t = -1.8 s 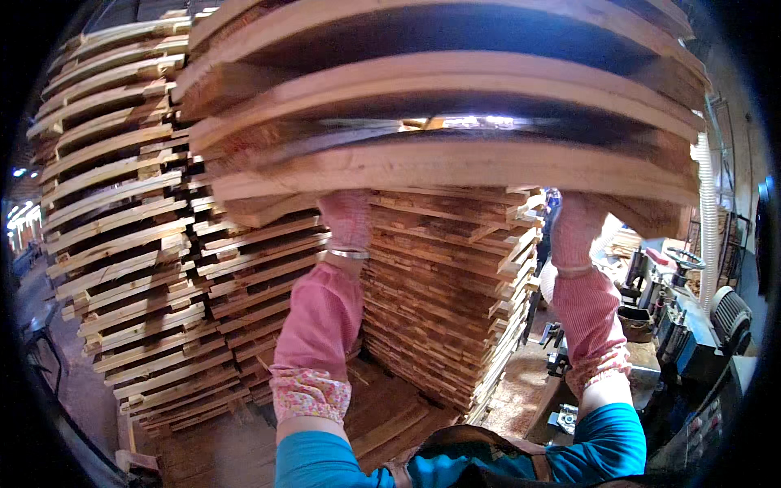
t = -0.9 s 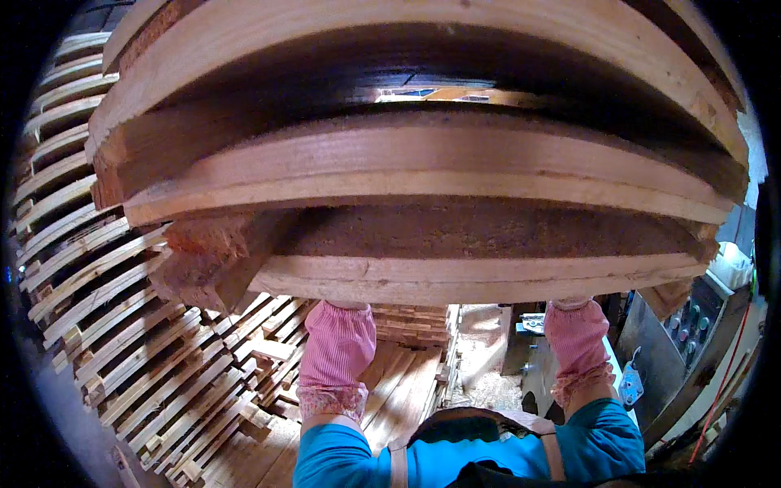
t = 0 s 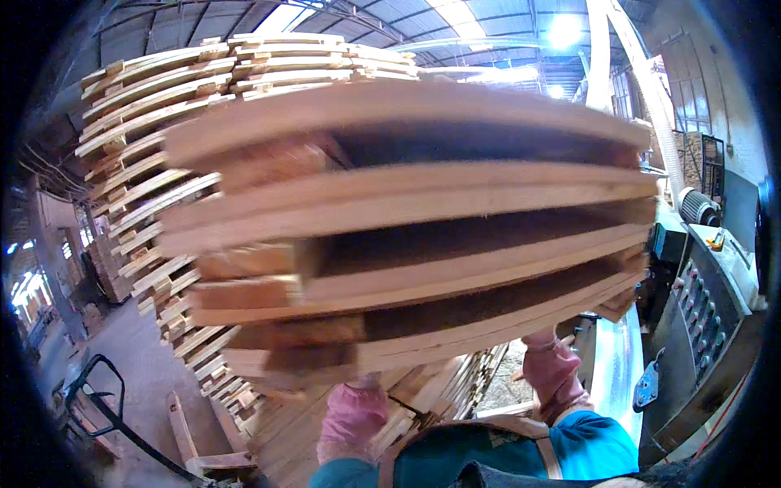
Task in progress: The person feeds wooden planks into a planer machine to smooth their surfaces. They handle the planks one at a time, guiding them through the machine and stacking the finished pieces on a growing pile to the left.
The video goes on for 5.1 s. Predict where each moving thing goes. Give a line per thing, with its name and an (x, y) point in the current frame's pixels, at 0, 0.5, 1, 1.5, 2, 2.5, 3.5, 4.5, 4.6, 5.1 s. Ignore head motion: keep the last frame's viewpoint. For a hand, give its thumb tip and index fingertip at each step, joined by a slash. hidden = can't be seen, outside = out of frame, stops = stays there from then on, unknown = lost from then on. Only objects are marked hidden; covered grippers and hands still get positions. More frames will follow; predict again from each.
stack of wooden planks: (415, 232) (449, 343) (460, 360) (461, 344) (470, 341) (460, 336) stops
wooden plank: hidden (332, 260) (332, 260) (332, 260) (332, 260) (332, 260) (312, 253) (624, 327) (622, 324) (623, 283)
wooden plank: hidden hidden hidden (540, 290) (550, 282) (524, 268) (524, 268) (548, 303) (549, 300) (557, 296)
wooden plank: hidden (413, 270) (418, 287) (404, 285) (415, 281) stops
left hand: (372, 330)/(385, 327) (427, 409)/(435, 413) (474, 404)/(478, 411) (467, 413)/(469, 423) (446, 427)/(447, 439) (409, 424)/(406, 429) (313, 300)/(298, 282) (529, 391)/(535, 362) (525, 390)/(533, 358) (522, 378)/(527, 346)
right hand: (511, 300)/(519, 291) (512, 367)/(519, 362) (523, 378)/(530, 374) (510, 369)/(517, 368) (505, 418)/(513, 419) (510, 438)/(518, 438) (544, 377)/(531, 388) (621, 332)/(625, 331) (614, 351)/(618, 349) (609, 359)/(621, 343)

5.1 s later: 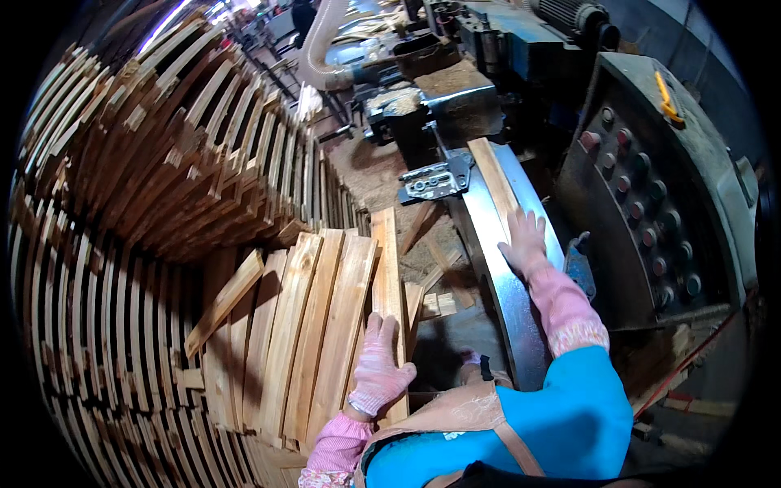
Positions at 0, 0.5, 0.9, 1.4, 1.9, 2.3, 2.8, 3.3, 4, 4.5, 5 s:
wooden plank: (502, 195) (477, 195) (477, 195) hidden hidden hidden hidden hidden hidden hidden hidden
wooden plank: (388, 305) (373, 300) (505, 260) (500, 180) (488, 155) hidden hidden hidden hidden hidden hidden
wooden plank: (344, 329) (344, 329) (344, 329) (336, 304) (501, 240) (503, 178) (473, 169) hidden hidden hidden hidden
wooden plank: (225, 301) (225, 301) (225, 301) (225, 301) (225, 301) (233, 293) (401, 252) (500, 183) (478, 150) hidden hidden
wooden plank: hidden hidden hidden hidden hidden hidden (227, 326) (223, 319) (523, 242) (493, 167) (493, 167)
wooden plank: hidden hidden hidden hidden hidden hidden hidden (289, 320) (289, 318) (320, 312) (524, 237)
left hand: (408, 365)/(389, 321) (403, 324)/(368, 273) (402, 331)/(380, 288) (335, 334)/(325, 307) (285, 264)/(249, 236) (232, 305)/(228, 279) (326, 290)/(309, 255) (235, 346)/(208, 333) (309, 348)/(285, 325) (325, 332)/(330, 311) (336, 347)/(299, 318)
right hand: (505, 241)/(512, 215) (443, 213)/(441, 202) (517, 302)/(520, 273) (496, 198)/(499, 190) (503, 278)/(506, 253) (507, 198)/(505, 191) (449, 298)/(437, 273) (502, 202)/(503, 195) (537, 296)/(540, 277) (441, 201)/(436, 192) (529, 299)/(527, 283)

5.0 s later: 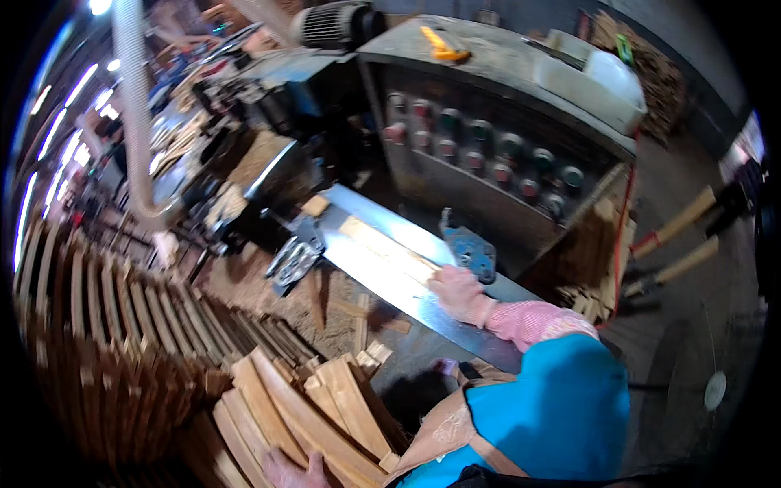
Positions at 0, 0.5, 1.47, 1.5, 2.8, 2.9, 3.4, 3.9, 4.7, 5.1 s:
wooden plank: (397, 254) (344, 227) hidden hidden hidden hidden hidden hidden hidden hidden
wooden plank: hidden (240, 406) (336, 223) (346, 226) hidden hidden hidden hidden hidden hidden
wooden plank: hidden hidden (274, 415) (280, 417) (318, 222) (318, 222) hidden hidden hidden hidden
wooden plank: hidden hidden hidden hidden (300, 336) (358, 288) (336, 216) (319, 225) hidden hidden
wooden plank: hidden hidden (270, 475) (270, 475) (270, 475) (270, 475) (251, 449) (289, 309) (309, 238) (318, 211)
wooden plank: hidden hidden hidden hidden hidden hidden hidden hidden (353, 221) (407, 263)
wooden plank: hidden hidden hidden hidden hidden hidden hidden (264, 483) (264, 483) (267, 460)
left hand: (320, 451)/(275, 449) (258, 445)/(236, 430) (291, 432)/(256, 417) (279, 427)/(242, 415) (302, 368)/(267, 356) (300, 413)/(259, 406) (292, 481)/(258, 466) (309, 316)/(288, 305) (300, 439)/(259, 429) (303, 477)/(267, 461)
right hand: (442, 295)/(430, 285) (307, 270)/(300, 259) (328, 245)/(325, 240) (317, 255)/(313, 248) (346, 332)/(331, 322) (391, 298)/(380, 280) (351, 226)/(348, 221) (396, 369)/(384, 319) (397, 266)/(395, 233) (462, 306)/(462, 294)

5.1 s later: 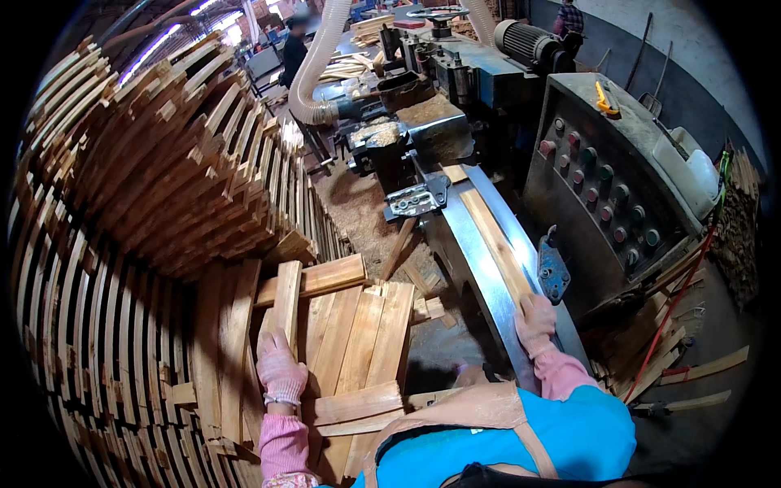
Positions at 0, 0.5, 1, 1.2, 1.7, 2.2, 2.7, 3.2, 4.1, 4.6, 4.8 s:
wooden plank: (500, 250) (476, 201) (479, 178) hidden hidden hidden hidden hidden hidden hidden hidden
wooden plank: (282, 329) (301, 245) (508, 275) (492, 219) (464, 191) hidden hidden hidden hidden hidden hidden
wooden plank: hidden hidden hidden hidden (472, 231) (489, 237) (472, 200) (454, 175) hidden hidden hidden
wooden plank: hidden hidden hidden hidden (234, 329) (283, 278) (289, 252) (418, 239) (467, 189) hidden hidden
wooden plank: hidden hidden hidden hidden hidden hidden (264, 211) (374, 224) (481, 239) (480, 220) (471, 201)
wooden plank: hidden hidden hidden hidden hidden hidden hidden hidden (211, 344) (235, 346) (268, 322)
left hand: (294, 367)/(276, 333) (307, 257)/(285, 224) (429, 257)/(417, 232) (356, 264)/(339, 240) (240, 359)/(221, 337) (277, 340)/(258, 302) (294, 246)/(281, 228) (410, 221)/(421, 229) (229, 367)/(204, 343) (235, 387)/(226, 365) (261, 377)/(252, 351)
right hand: (517, 313)/(524, 304) (449, 236)/(457, 228) (502, 352)/(522, 323) (503, 300)/(511, 276) (496, 294)/(507, 270) (508, 304)/(510, 286) (475, 230)/(478, 226) (468, 338)/(479, 299) (502, 307)/(513, 283) (491, 268)/(497, 252) (476, 241)/(481, 229)

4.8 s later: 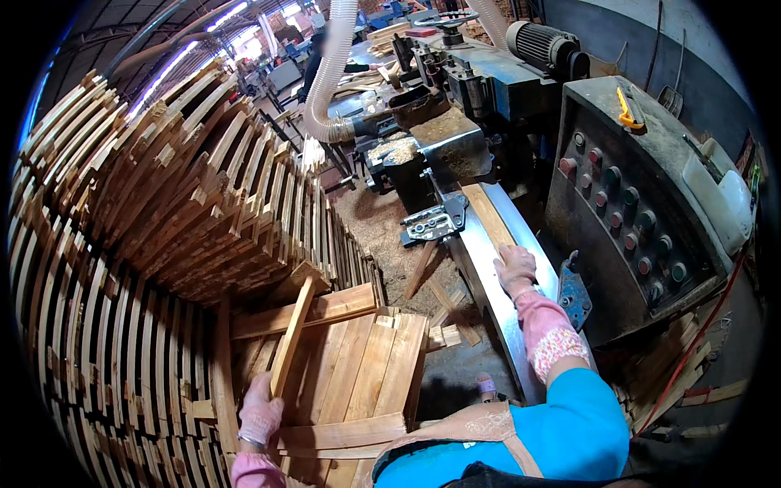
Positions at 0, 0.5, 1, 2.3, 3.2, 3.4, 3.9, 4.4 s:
wooden plank: (492, 222) (478, 200) hidden hidden hidden hidden hidden hidden
wooden plank: (286, 348) (464, 273) (488, 213) hidden hidden hidden hidden hidden
wooden plank: hidden (291, 364) (299, 351) (465, 241) hidden hidden hidden hidden
wooden plank: hidden hidden hidden (367, 315) (501, 243) (491, 206) (466, 196) hidden
wooden plank: hidden hidden (220, 375) (220, 375) (235, 374) (274, 346) (476, 257) (491, 205)
left hand: (277, 399)/(270, 374) (383, 315)/(359, 280) (310, 380)/(281, 355) (405, 334)/(410, 308) (243, 425)/(223, 406) (254, 381)/(250, 361) (306, 314)/(297, 287) (328, 324)/(328, 302)
right hand: (499, 262)/(504, 249) (482, 299)/(475, 286) (495, 241)/(494, 233) (432, 337)/(426, 323) (514, 277)/(517, 272) (491, 223)/(494, 220) (510, 313)/(507, 292) (468, 231)/(467, 227)

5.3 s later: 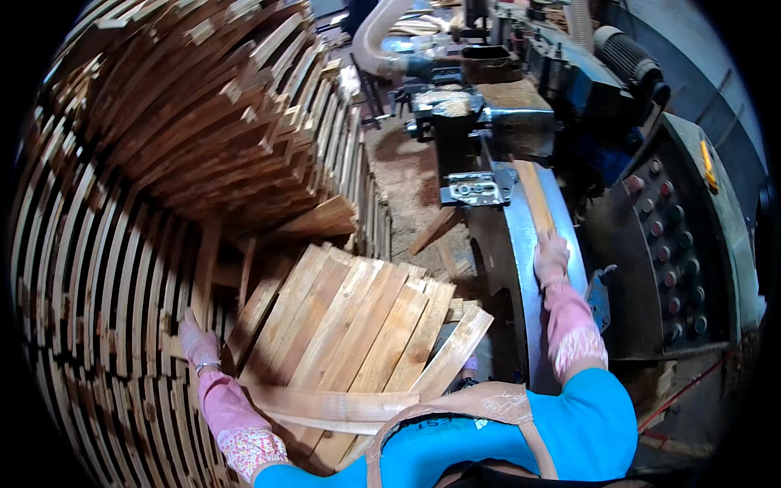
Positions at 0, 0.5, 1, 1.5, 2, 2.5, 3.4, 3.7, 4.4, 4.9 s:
wooden plank: (201, 293) (324, 226) (546, 233) (521, 210) hidden hidden hidden hidden hidden hidden
wooden plank: hidden (290, 292) (407, 260) (405, 252) (540, 220) (546, 206) hidden hidden hidden hidden
wooden plank: (330, 405) (330, 405) (330, 405) (330, 405) (321, 408) (391, 214) (508, 183) (530, 177) hidden hidden
wooden plank: hidden hidden hidden hidden hidden hidden (539, 176) (547, 278) (540, 208) hidden
wooden plank: (449, 360) (449, 360) (449, 360) (449, 360) (449, 360) (449, 360) (430, 359) (447, 357) (417, 285) (537, 228)
left hand: (208, 334)/(187, 311) (342, 257)/(339, 245) (404, 261)/(401, 257) (435, 291)/(414, 261) (322, 425)/(317, 386) (382, 186)/(382, 185) (431, 387)/(436, 371) (440, 395)/(445, 361) (426, 285)/(396, 239) (451, 307)/(441, 264)
right hand: (541, 244)/(543, 235) (404, 308)/(392, 253) (545, 283)/(548, 271) (452, 291)/(440, 267) (541, 255)/(543, 249) (441, 351)/(443, 276) (532, 233)/(554, 212) (537, 347)/(555, 326) (508, 232)/(510, 225) (534, 280)/(534, 266)

